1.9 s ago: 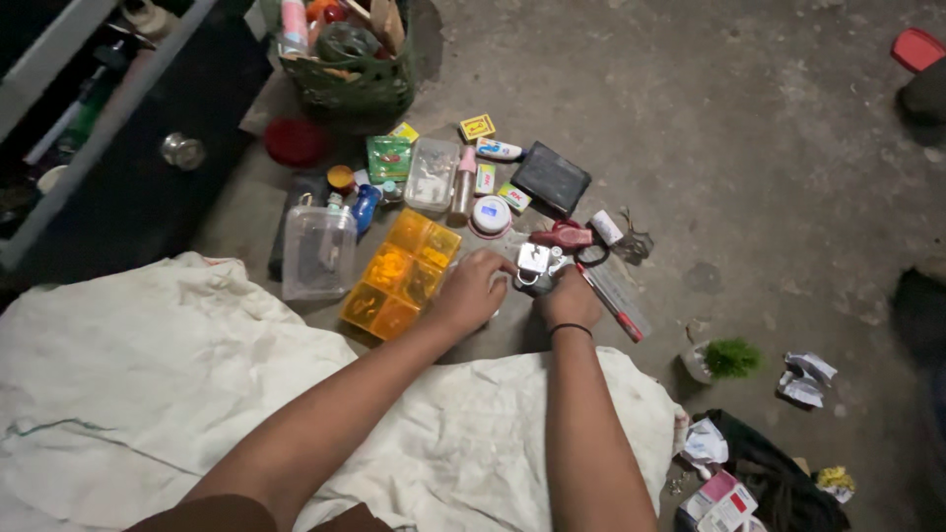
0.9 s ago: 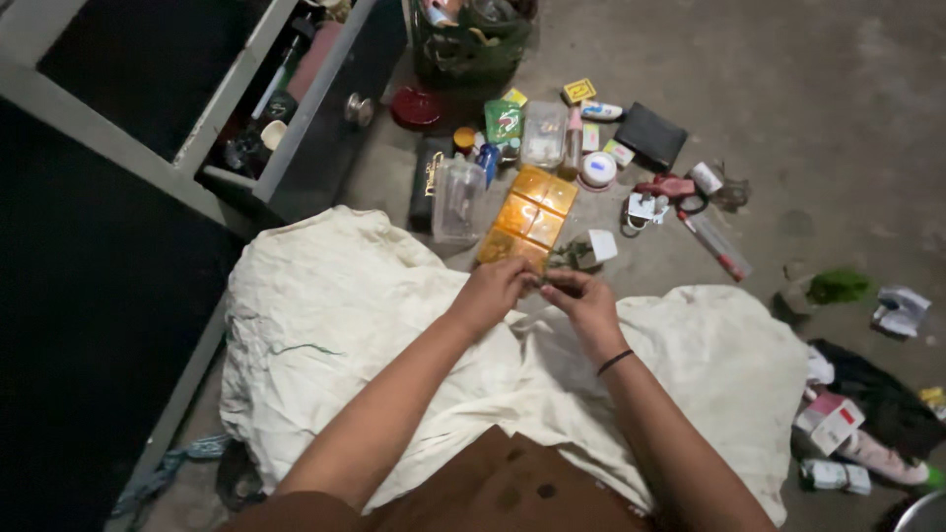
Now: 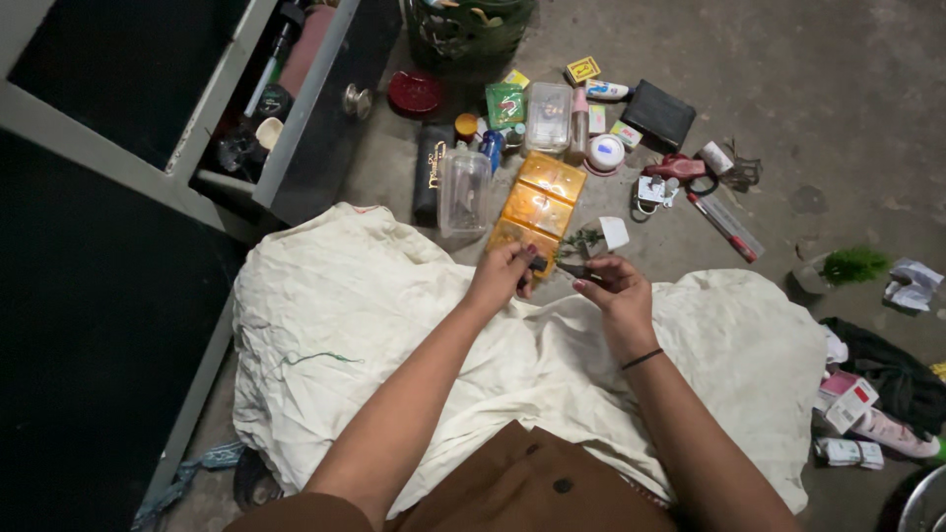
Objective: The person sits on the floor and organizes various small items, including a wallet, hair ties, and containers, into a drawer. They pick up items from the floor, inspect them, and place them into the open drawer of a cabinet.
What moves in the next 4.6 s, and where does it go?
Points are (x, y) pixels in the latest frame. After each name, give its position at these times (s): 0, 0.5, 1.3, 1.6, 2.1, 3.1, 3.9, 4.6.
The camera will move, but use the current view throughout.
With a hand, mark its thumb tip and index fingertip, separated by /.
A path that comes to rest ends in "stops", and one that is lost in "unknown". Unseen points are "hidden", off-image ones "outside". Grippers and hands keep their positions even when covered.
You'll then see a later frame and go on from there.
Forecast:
small dark clip-like tool: (559, 267) (556, 278) (544, 257) (543, 197) outside hidden hidden hidden
red pen: (721, 226) (721, 226) (721, 226) (721, 226) (721, 226) (721, 226) (675, 235) (565, 190)
left hand: (531, 249)/(540, 260) (549, 271)/(554, 271) (550, 264)/(554, 257) (538, 193)/(540, 178) (456, 91)/(460, 94) (494, 152)/(495, 149) (499, 152)/(502, 150) (551, 157)/(565, 162)
right hand: (580, 288)/(591, 269) (565, 290)/(574, 274) (567, 267)/(562, 256) (560, 213)/(555, 202) outside (689, 224)/(708, 208) (692, 245)/(696, 244) (574, 186)/(560, 190)

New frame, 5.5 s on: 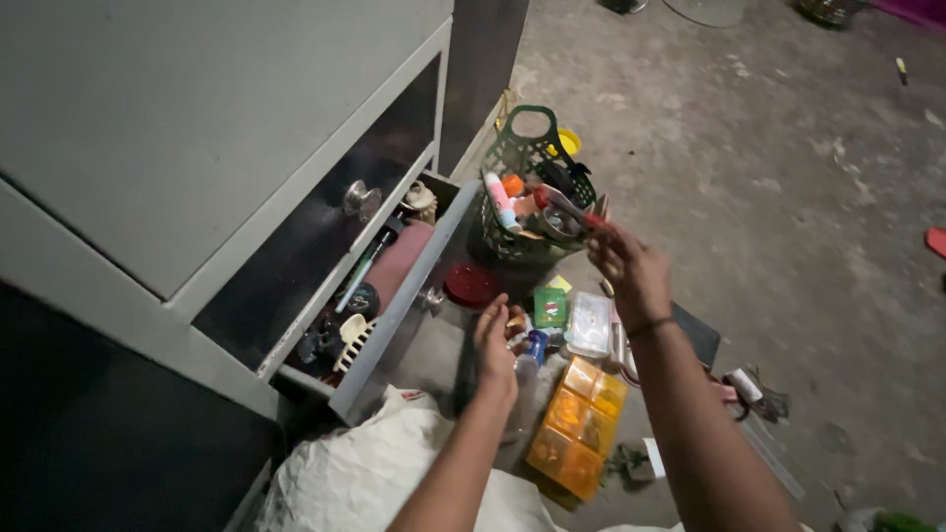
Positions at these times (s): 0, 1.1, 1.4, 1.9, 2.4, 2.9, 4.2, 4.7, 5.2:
small metal trinket: (722, 421) (722, 421) (722, 421) (709, 423) (696, 425) (684, 427) (502, 183) hidden hidden
left hand: (502, 309)/(505, 297) (563, 377)/(563, 367) (561, 377)/(561, 366) (546, 358)/(542, 348) (518, 338)/(518, 333) (532, 344)/(529, 336) (490, 328)/(492, 318) (491, 328)/(492, 318) (497, 325)/(499, 315)
right hand: (619, 231)/(603, 229) (665, 477)/(659, 463) (687, 446)/(698, 432) (672, 425)/(692, 416) (656, 414)/(673, 388) (666, 433)/(680, 408) (516, 197)/(499, 184) (517, 169)/(508, 161) (577, 155)/(560, 142)

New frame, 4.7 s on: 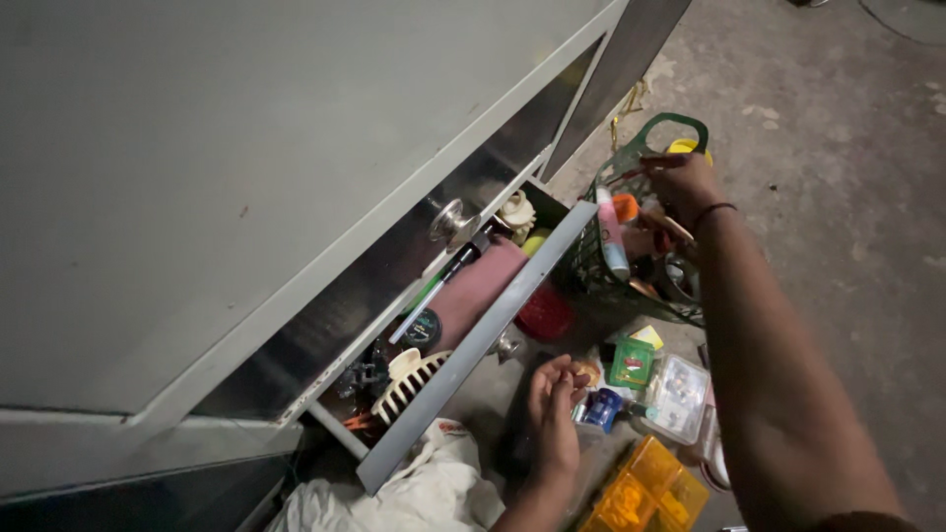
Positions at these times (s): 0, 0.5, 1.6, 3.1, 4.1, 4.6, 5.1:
left hand: (565, 375)/(568, 360) (574, 376)/(578, 362) (565, 373)/(567, 360) (609, 464)/(610, 449) (628, 444)/(627, 439) (622, 441)/(622, 440) (615, 447)/(613, 440)
right hand: (651, 175)/(642, 161) (754, 192)/(735, 165) (780, 316)/(762, 288) outside outside/(736, 517) outside outside/(822, 508)

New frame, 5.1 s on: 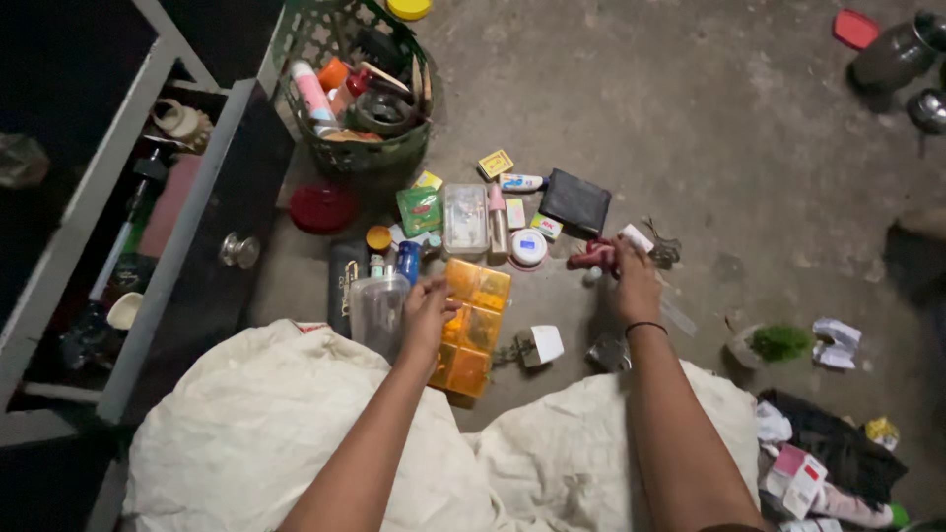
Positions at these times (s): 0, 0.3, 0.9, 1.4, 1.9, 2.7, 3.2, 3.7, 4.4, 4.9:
dark red bottle: (596, 257) (600, 253) (564, 282) (520, 335) (521, 353) (527, 332) (521, 343) (503, 355) (503, 359) (530, 311)
left hand: (442, 284)/(444, 280) (442, 285)/(444, 279) (494, 296)/(496, 286) (516, 360)/(508, 345) (524, 344)/(522, 366) (509, 344)/(513, 334) (507, 353)/(514, 323) (406, 283)/(482, 283) (405, 280)/(492, 286) (457, 294)/(515, 301)
right hand: (620, 273)/(616, 238) (608, 277)/(618, 257) (578, 307)/(560, 299) (521, 325)/(535, 339) (551, 341)/(547, 341) (527, 365)/(530, 334) (518, 370)/(522, 345) (510, 383)/(517, 362) (505, 392)/(512, 373) (518, 344)/(526, 335)

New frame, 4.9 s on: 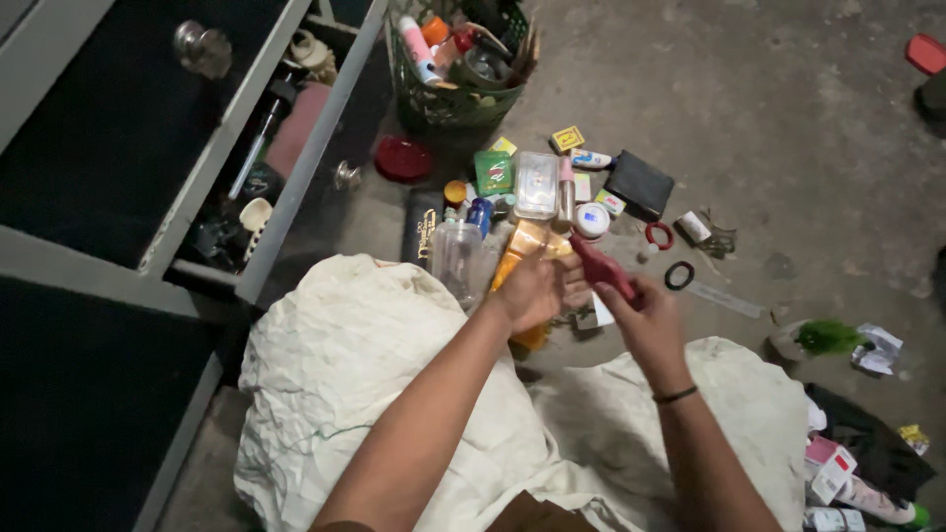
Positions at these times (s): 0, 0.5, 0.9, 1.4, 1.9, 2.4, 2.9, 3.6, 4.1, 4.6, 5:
dark red bottle: (603, 270) (582, 285) (584, 291) (576, 304) (593, 318) (624, 327) (623, 345) (730, 352) (848, 434) (840, 421) (840, 421)
left hand: (548, 240)/(595, 256) (588, 302)/(586, 283) (571, 301)/(588, 283) (574, 310)/(589, 299) (587, 332)/(602, 318) (651, 363)/(642, 351) (657, 365)/(654, 369) (764, 380)/(792, 354) (774, 358)/(776, 311) (568, 243)/(565, 244) (501, 223)/(499, 227)
right hand: (602, 291)/(606, 286) (626, 283)/(631, 263) (620, 294)/(629, 269) (602, 299)/(609, 283) (622, 316)/(624, 299) (675, 362)/(690, 314) (687, 348)/(689, 323) (785, 355)/(761, 384) (901, 455)/(852, 441) (766, 342)/(747, 340) (625, 292)/(626, 275)

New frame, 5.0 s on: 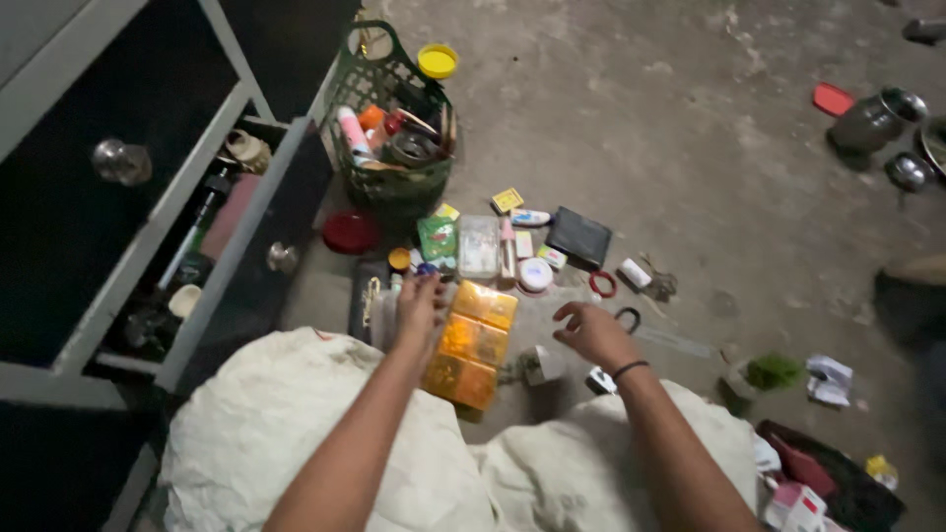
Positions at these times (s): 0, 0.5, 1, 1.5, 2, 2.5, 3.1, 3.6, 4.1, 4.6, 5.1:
black wallet: (578, 236) (572, 227) (583, 223) (522, 315) (501, 324) (502, 315) (504, 317) (501, 323) (513, 322) (513, 321) (498, 316)
left hand: (435, 278)/(435, 281) (433, 273)/(437, 277) (442, 272)/(445, 272) (511, 314)/(511, 285) (473, 300)/(489, 296) (468, 297)/(484, 295) (488, 297)/(497, 297) (488, 305)/(495, 300) (486, 305)/(494, 292) (469, 299)/(485, 290) (492, 318)/(470, 279)
right hand: (557, 336)/(559, 319) (581, 262)/(596, 208) (584, 250)/(608, 207) (543, 308)/(532, 291) (533, 306)/(520, 304) (538, 299)/(526, 300) (531, 302)/(527, 299) (512, 325)/(512, 289) (533, 319)/(525, 280) (527, 324)/(523, 283) (511, 319)/(510, 298)

